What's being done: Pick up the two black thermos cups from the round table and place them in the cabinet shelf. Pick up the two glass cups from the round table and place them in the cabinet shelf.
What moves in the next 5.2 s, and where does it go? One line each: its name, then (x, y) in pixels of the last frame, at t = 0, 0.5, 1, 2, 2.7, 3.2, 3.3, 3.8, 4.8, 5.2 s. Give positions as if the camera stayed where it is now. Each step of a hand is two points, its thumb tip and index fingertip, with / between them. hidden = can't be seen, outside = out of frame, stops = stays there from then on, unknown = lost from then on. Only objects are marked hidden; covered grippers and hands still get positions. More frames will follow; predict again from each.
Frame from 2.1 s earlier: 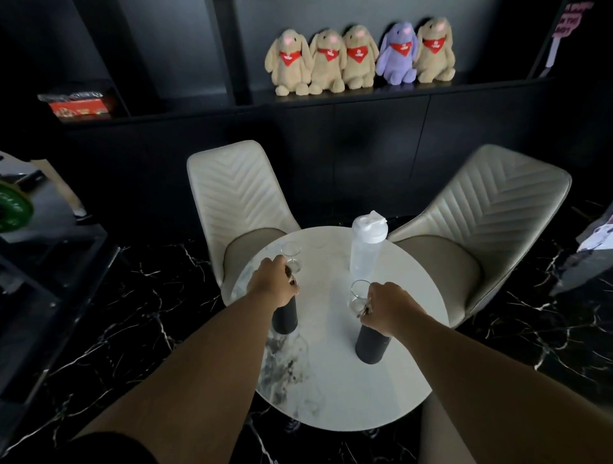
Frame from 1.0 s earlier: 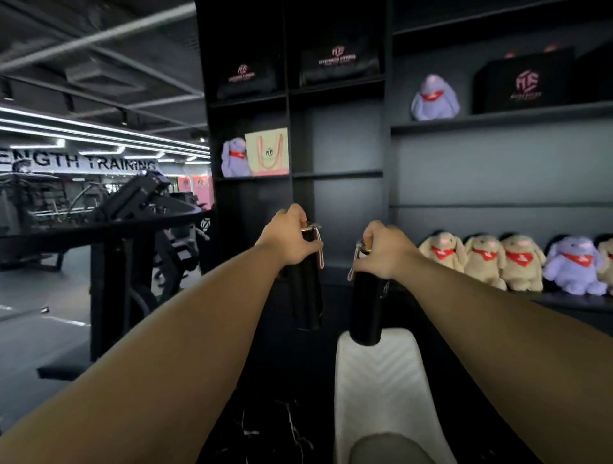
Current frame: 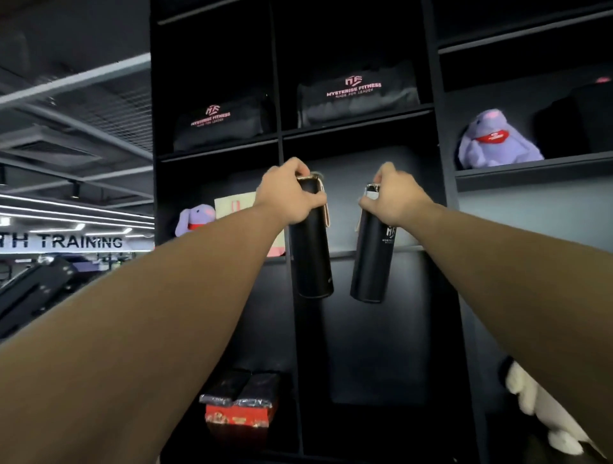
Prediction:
black thermos with strap: (309, 239) (305, 211) (321, 228) (315, 229) stops
black thermos with logo: (375, 247) (344, 211) (352, 228) stops
left hand: (325, 196)/(310, 180) (320, 184)/(310, 173) (330, 208)/(324, 201) (338, 215)/(324, 211) (476, 226)/(457, 233) outside unknown
right hand: (359, 200)/(376, 184) (339, 182)/(353, 172) (342, 206)/(349, 199) (362, 208)/(373, 200) (545, 230)/(570, 230) unknown

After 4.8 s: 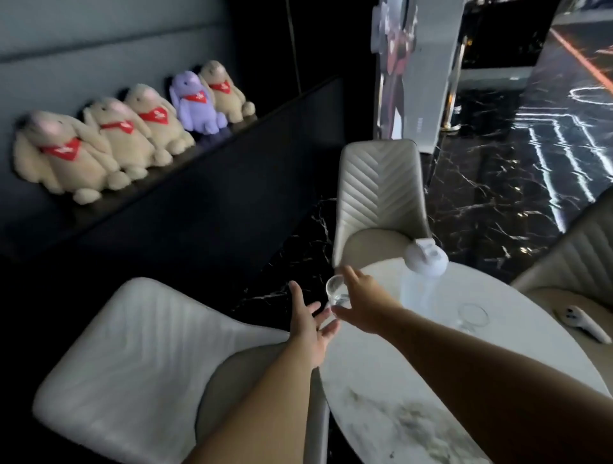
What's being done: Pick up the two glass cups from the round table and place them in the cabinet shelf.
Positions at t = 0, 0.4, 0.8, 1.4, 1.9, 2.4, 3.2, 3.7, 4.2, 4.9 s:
small clear glass cup: (339, 295) (31, 183) outside hidden outside outside stops
left hand: (287, 275)/(318, 298) outside/(26, 199) unknown
right hand: (328, 302)/(331, 266) outside/(21, 146) unknown

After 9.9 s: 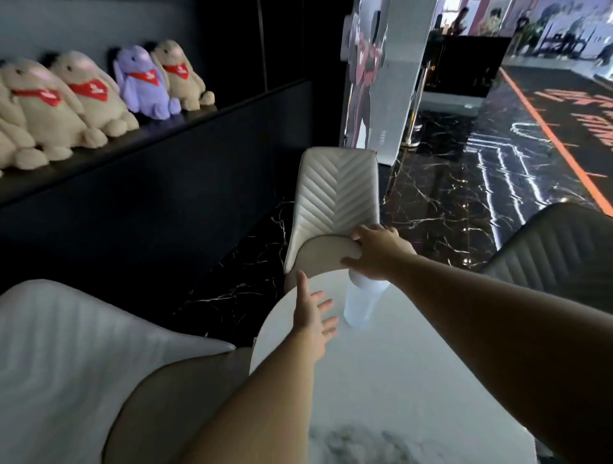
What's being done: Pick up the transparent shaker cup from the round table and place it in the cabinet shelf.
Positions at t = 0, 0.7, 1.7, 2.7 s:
transparent shaker cup with white lid: (364, 291) (353, 296) hidden hidden
left hand: (303, 270)/(327, 291) (318, 301)/(338, 323) unknown
right hand: (339, 261)/(353, 236) (333, 288)/(343, 250) unknown

